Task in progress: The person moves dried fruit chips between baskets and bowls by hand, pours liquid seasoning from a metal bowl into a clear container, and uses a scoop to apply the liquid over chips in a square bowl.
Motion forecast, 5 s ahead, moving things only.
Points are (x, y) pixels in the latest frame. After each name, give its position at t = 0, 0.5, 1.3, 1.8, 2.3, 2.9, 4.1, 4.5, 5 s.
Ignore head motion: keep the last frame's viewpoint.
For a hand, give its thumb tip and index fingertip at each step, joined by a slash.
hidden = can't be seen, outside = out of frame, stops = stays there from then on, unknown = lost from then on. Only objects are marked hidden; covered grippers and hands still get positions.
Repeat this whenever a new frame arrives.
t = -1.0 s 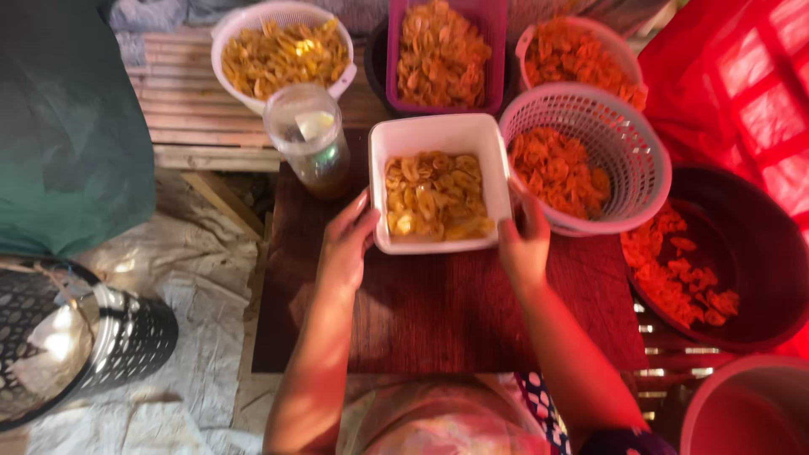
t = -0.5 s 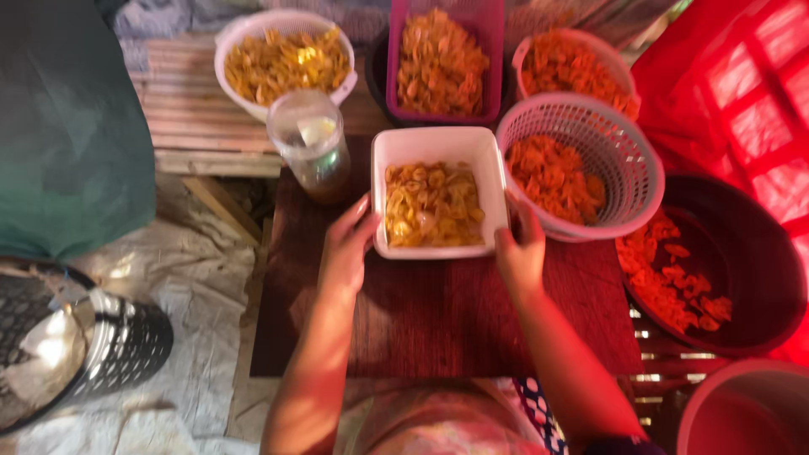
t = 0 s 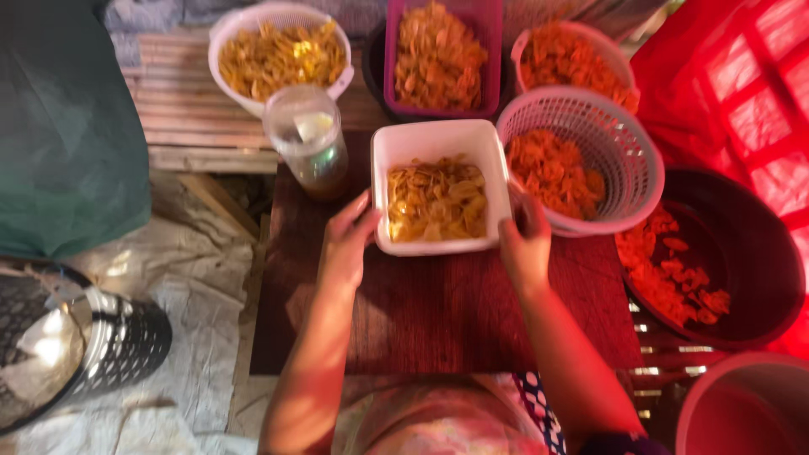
left hand: (378, 213)/(377, 190) (376, 207)/(372, 182) (374, 198)/(374, 176) (372, 209)/(370, 190) (375, 207)/(374, 190) (372, 205)/(369, 182) (371, 214)/(367, 190) stops
right hand: (506, 221)/(512, 187) (507, 220)/(514, 183) (503, 218)/(507, 185) (495, 222)/(502, 188) (496, 216)/(501, 182) (503, 223)/(512, 184) (500, 225)/(506, 189) (491, 220)/(494, 185) (501, 218)/(505, 183)

